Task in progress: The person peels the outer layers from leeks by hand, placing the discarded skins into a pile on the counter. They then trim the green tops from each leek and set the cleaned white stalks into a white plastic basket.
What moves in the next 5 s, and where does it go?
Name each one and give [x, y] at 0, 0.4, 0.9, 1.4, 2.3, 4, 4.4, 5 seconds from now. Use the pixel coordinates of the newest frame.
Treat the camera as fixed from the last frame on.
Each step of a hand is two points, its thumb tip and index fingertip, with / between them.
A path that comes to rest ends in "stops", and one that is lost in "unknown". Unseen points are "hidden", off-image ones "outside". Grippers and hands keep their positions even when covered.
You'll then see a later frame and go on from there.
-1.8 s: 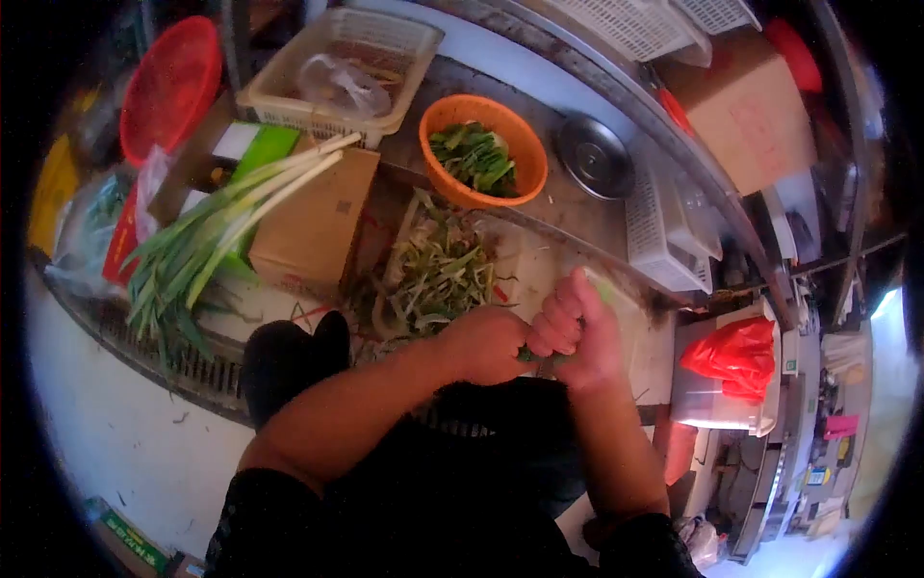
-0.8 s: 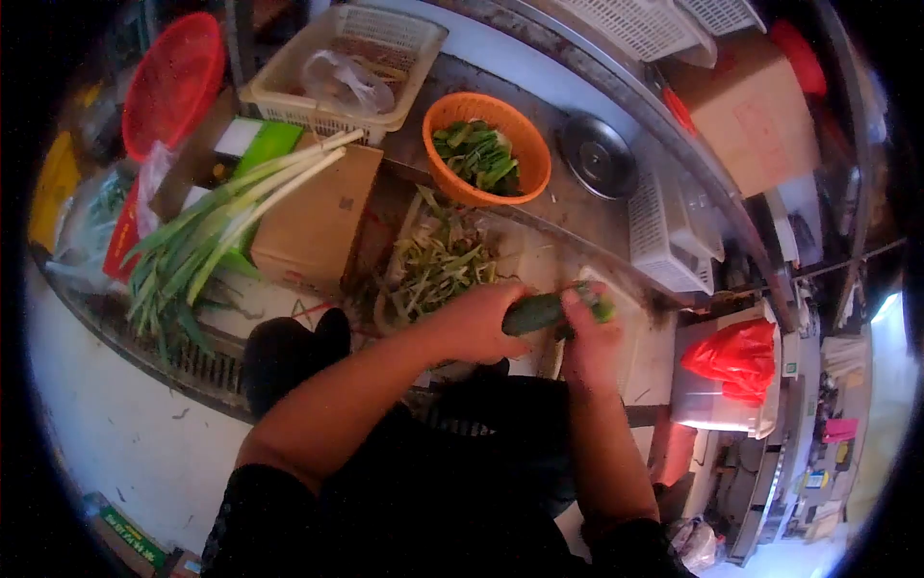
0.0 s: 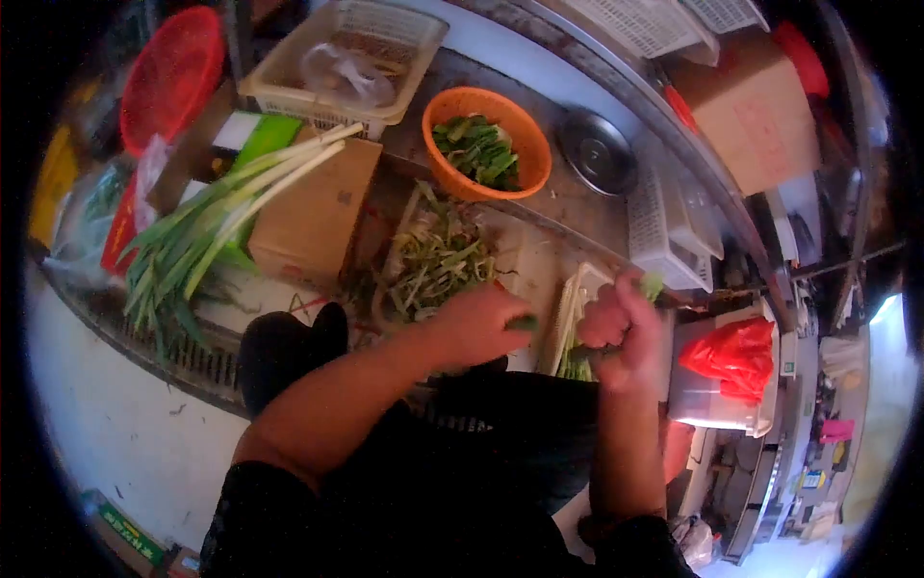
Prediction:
bunch of green leek tops: [621, 309] [546, 318] [554, 315] [521, 325] [587, 354] [561, 320] [593, 333] [537, 149]
left hand: [525, 344]/[517, 323] [523, 347]/[543, 272] [535, 312]/[539, 281] [518, 273]/[534, 294] [550, 385]/[529, 375] [534, 358]/[520, 353] [547, 435]/[528, 426] [476, 359]/[471, 354]
right hand: [626, 285]/[626, 284] [519, 320]/[525, 306] [544, 303]/[543, 292] [502, 334]/[500, 315] [621, 296]/[617, 300] [559, 313]/[556, 304] [608, 317]/[596, 308] [591, 136]/[559, 139]

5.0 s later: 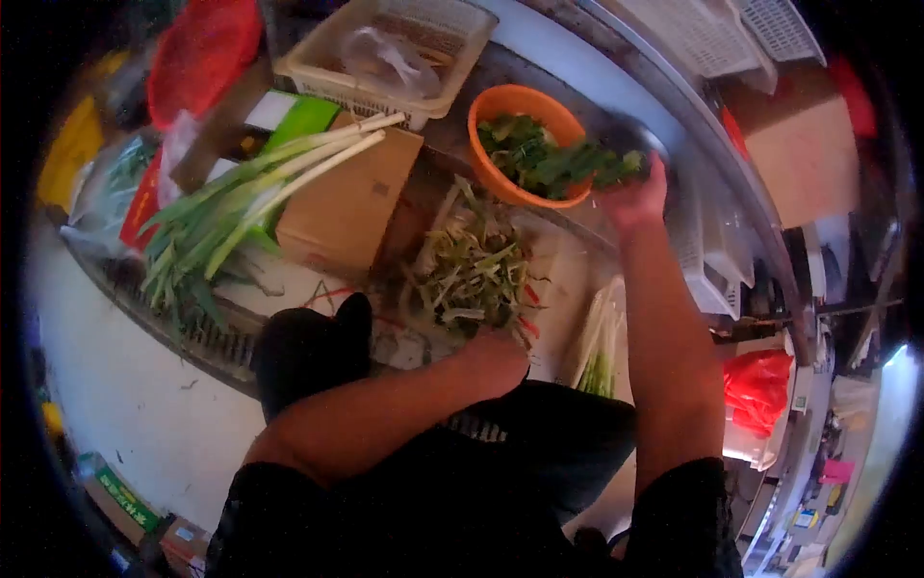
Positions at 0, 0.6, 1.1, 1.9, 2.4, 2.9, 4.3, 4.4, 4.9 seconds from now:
bunch of green leek tops: [595, 166] [499, 150] hidden hidden hidden hidden hidden hidden hidden
long leek with white stalk: [277, 195] [277, 195] [267, 212] [672, 332] [620, 305] [609, 327] [616, 330] [616, 330] [616, 342]
left hand: [506, 375]/[500, 368] [486, 318]/[480, 307] [261, 224]/[262, 219] [614, 350]/[635, 324] [560, 379]/[562, 347] [548, 372]/[551, 343] [559, 377]/[562, 352] stops
right hand: [647, 155]/[612, 154] [607, 351]/[612, 345] [623, 399]/[624, 396] [575, 385]/[591, 357] [592, 362]/[610, 342] [584, 355]/[590, 320] [590, 354]/[587, 344] [591, 355]/[587, 343] [570, 372]/[579, 359]

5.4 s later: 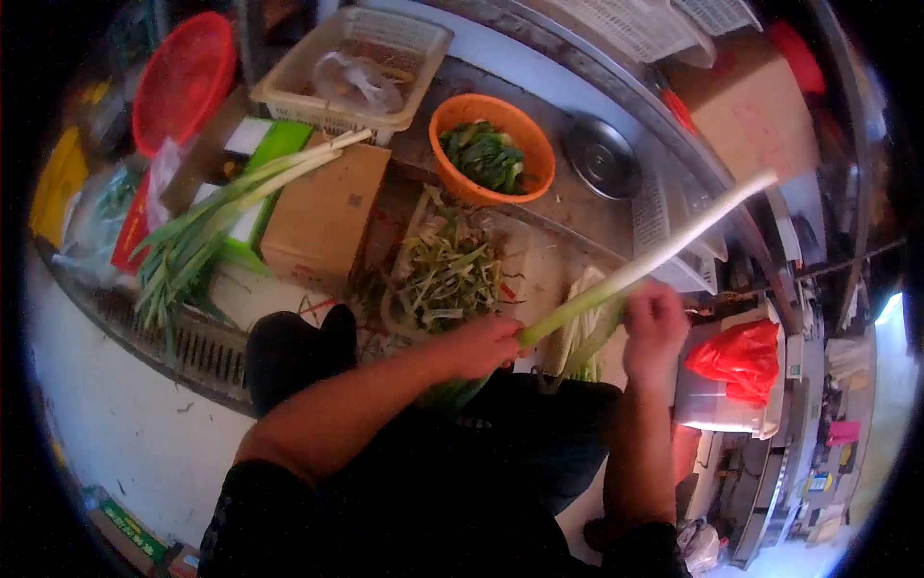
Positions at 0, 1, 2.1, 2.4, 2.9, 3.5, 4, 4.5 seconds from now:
long leek with white stalk: [589, 299] [549, 259] [547, 260] [551, 272] [540, 275] [496, 245] [560, 275] [565, 286]
left hand: [518, 348]/[521, 348] [512, 315]/[508, 282] [514, 298]/[524, 304] [516, 301]/[525, 321] [514, 296]/[517, 341] [494, 268]/[501, 299] [534, 326]/[533, 327] [529, 333]/[511, 363]
right hand: [629, 294]/[630, 296] [535, 310]/[546, 293] [544, 310]/[550, 300] [534, 298]/[537, 295] [541, 302]/[535, 298] [588, 311]/[595, 312] [545, 282]/[547, 279] [569, 295]/[555, 284]

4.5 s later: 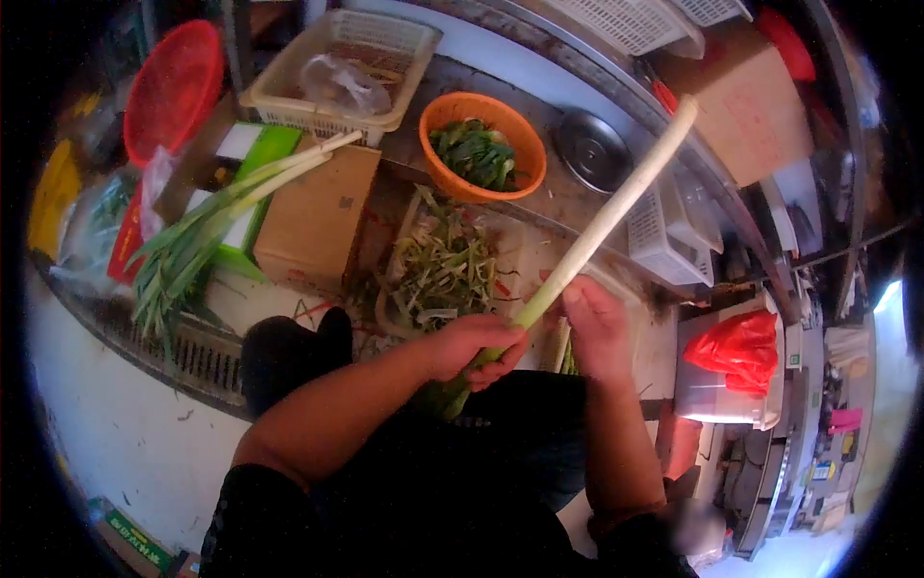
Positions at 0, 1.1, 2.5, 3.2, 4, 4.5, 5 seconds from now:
long leek with white stalk: [556, 283] [563, 280] [559, 266] [561, 276] [576, 286] [559, 274] [480, 232]
long leek leaf with pale sheath: hidden hidden hidden hidden [596, 323] [749, 272] [719, 282]
left hand: [520, 331]/[504, 362] [508, 322]/[527, 324] [514, 343]/[524, 303] [515, 346]/[529, 306] [526, 348]/[516, 316] [496, 315]/[486, 295] [472, 268]/[464, 275]
right hand: [560, 292]/[545, 281] [575, 271]/[580, 269] [540, 312]/[543, 291] [539, 318]/[551, 305] [624, 267]/[629, 260] [793, 253]/[784, 241] [770, 265]/[757, 250]

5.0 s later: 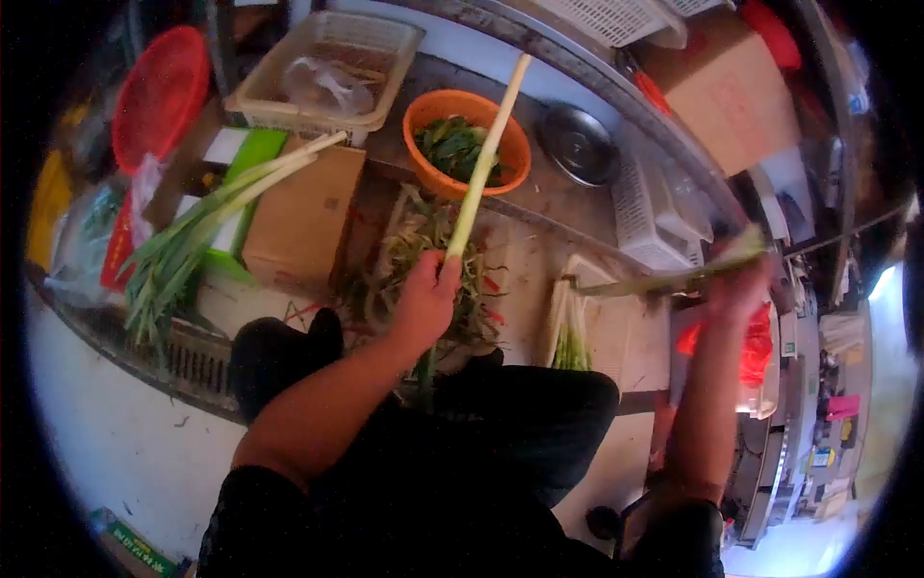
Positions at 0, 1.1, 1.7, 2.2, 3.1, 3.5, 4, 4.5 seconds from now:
long leek with white stalk: [463, 225] [557, 268] [556, 282] [545, 278] [533, 260] [507, 238] [554, 301] [556, 305]
pale strip of leek skin: hidden hidden hidden hidden [525, 289] [565, 238] [691, 231] [791, 244]
left hand: [456, 261]/[449, 269] [488, 293]/[492, 294] [493, 304]/[493, 301] [489, 317]/[487, 315] [477, 300]/[493, 301] [476, 290]/[493, 309] [507, 336]/[500, 325] [503, 337]/[485, 328]
right hand: [759, 251]/[745, 235] [522, 285]/[510, 269] [528, 295]/[523, 280] [518, 298]/[517, 291] [521, 295]/[525, 285] [607, 264]/[598, 253] [725, 228]/[709, 212] [838, 225]/[832, 201]

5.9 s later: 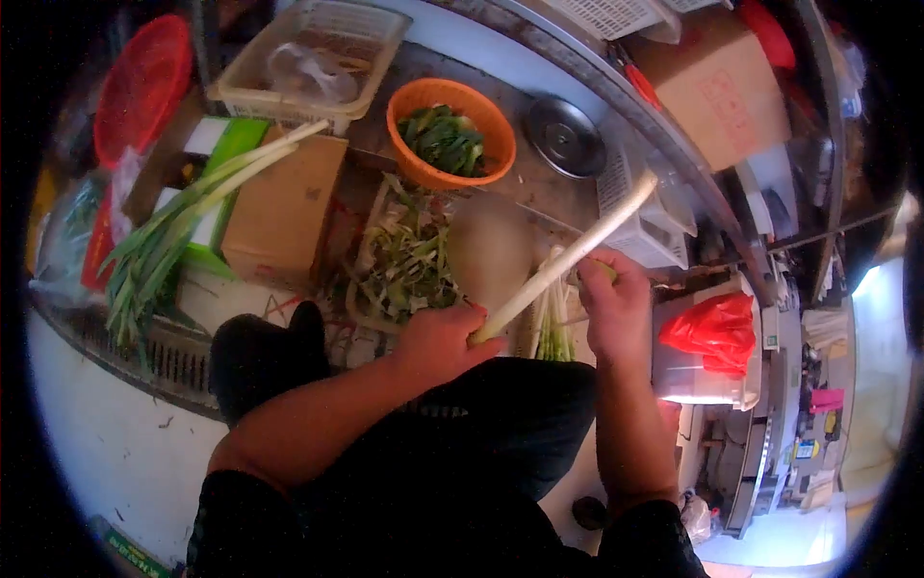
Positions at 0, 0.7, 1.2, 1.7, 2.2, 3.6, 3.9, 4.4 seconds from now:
long leek with white stalk: [531, 289] [573, 301] [576, 309] [569, 311] [555, 319] [549, 308] [550, 316] [550, 320]
left hand: [500, 348]/[474, 332] [491, 354]/[491, 330] [512, 362]/[521, 343] [514, 351]/[513, 355] [510, 332]/[509, 362] [488, 341]/[512, 322] [479, 368]/[508, 328] [495, 352]/[496, 341]
right hand: [585, 265]/[580, 257] [661, 235]/[636, 220] [662, 247]/[636, 232] [648, 256]/[620, 242] [636, 258]/[611, 246] [657, 256]/[645, 238] [673, 257]/[656, 236] [658, 265]/[644, 245]

